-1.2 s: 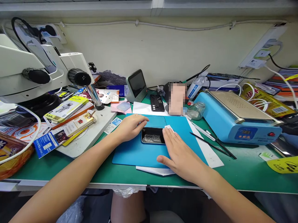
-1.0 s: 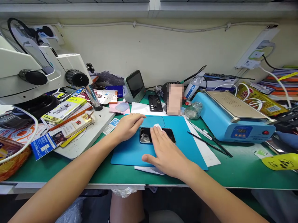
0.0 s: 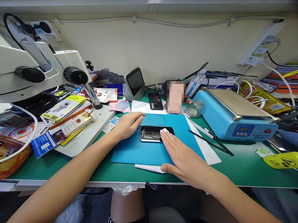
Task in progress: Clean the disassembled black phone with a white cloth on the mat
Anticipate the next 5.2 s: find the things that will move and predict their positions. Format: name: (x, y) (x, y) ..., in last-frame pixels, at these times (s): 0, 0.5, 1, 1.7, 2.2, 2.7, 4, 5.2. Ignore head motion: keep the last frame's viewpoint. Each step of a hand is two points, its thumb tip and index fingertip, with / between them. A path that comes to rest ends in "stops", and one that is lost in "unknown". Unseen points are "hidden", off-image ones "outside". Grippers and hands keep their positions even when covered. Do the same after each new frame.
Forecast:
white cloth: (164, 131) (145, 129) (164, 131) (168, 125) (168, 126) (160, 134) (158, 126) (154, 125)
left hand: (143, 117)/(146, 117) (143, 117)/(146, 117) (144, 119)/(147, 118) (148, 125)/(150, 123) (153, 138)/(154, 126) (154, 140)/(157, 125) (151, 124)/(151, 127) (149, 120)/(147, 124)
right hand: (160, 169)/(160, 135) (137, 174)/(139, 135) (161, 160)/(160, 133) (161, 150)/(164, 128) (162, 150)/(164, 129) (167, 130)/(158, 129) (164, 125)/(160, 125) (162, 122)/(159, 124)

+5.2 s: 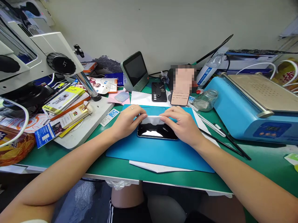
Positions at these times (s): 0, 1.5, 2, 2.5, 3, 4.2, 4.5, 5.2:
white cloth: (152, 120) (162, 128) (150, 128) (151, 123) (179, 133) (177, 128) (165, 126) (155, 127)
left hand: (146, 114)/(144, 118) (159, 158)/(166, 128) (154, 159)/(151, 127) (175, 145)/(150, 121) (215, 175)/(182, 132) (179, 165)/(184, 129) (160, 160)/(169, 126) (151, 148)/(158, 135)
right hand: (161, 116)/(158, 118) (168, 115)/(167, 120) (172, 122)/(170, 118) (171, 122)/(170, 124) (177, 119)/(172, 125) (181, 116)/(181, 126) (177, 120)/(174, 125) (175, 124)/(171, 122)

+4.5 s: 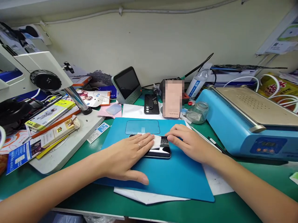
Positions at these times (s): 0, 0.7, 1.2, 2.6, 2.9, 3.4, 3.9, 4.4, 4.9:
white cloth: (154, 142) (143, 144) (140, 146) (135, 151) (136, 147) (137, 141) (141, 138) (149, 144) (151, 142)
left hand: (148, 186)/(158, 142) (137, 171)/(147, 153) (136, 164)/(142, 154) (135, 150)/(140, 147) (136, 154)/(133, 156) (136, 152)/(135, 154) (139, 159)/(146, 151) (141, 170)/(153, 152) (142, 171)/(156, 152)
right hand: (167, 135)/(165, 140) (165, 140)/(162, 136) (164, 140)/(162, 137) (165, 139)/(162, 137) (165, 139)/(162, 137) (165, 139)/(161, 137) (165, 139)/(162, 139) (165, 139)/(162, 136) (162, 149)/(156, 134)

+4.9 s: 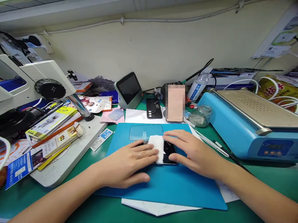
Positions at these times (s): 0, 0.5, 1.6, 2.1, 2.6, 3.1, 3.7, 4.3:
white cloth: (157, 148) (166, 153) (166, 152) (161, 156) (166, 150) (160, 158) (166, 154) (168, 153)
left hand: (150, 180)/(163, 158) (140, 157)/(147, 141) (141, 169)/(148, 141) (142, 165)/(148, 143) (141, 164)/(147, 143) (141, 165)/(147, 143) (143, 167)/(149, 142) (145, 167)/(149, 142)
right hand: (170, 155)/(162, 140) (171, 170)/(164, 158) (172, 160)/(167, 160) (168, 165)/(162, 162) (170, 160)/(164, 158) (169, 166)/(161, 161) (170, 159)/(165, 160) (170, 158)/(167, 160)

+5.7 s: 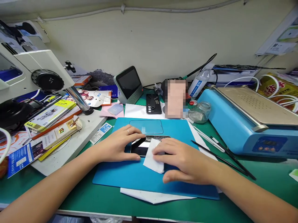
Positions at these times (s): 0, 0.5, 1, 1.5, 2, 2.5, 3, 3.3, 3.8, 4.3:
white cloth: (154, 156) (158, 146) (155, 150) (143, 154) (143, 150) (146, 140) (145, 140) (145, 142) (155, 146) (155, 156)
left hand: (140, 160)/(147, 137) (139, 156)/(146, 139) (140, 157)/(146, 138) (141, 158)/(148, 134) (133, 153)/(148, 132) (130, 155)/(150, 133) (132, 155)/(149, 133) (133, 156)/(149, 133) stops
right hand: (164, 177)/(156, 159) (162, 163)/(156, 151) (165, 171)/(155, 156) (162, 189)/(146, 154) (158, 188)/(143, 152) (155, 184)/(144, 150) (153, 186)/(141, 151) (155, 183)/(143, 149) (158, 163)/(151, 150) (159, 168)/(153, 153)

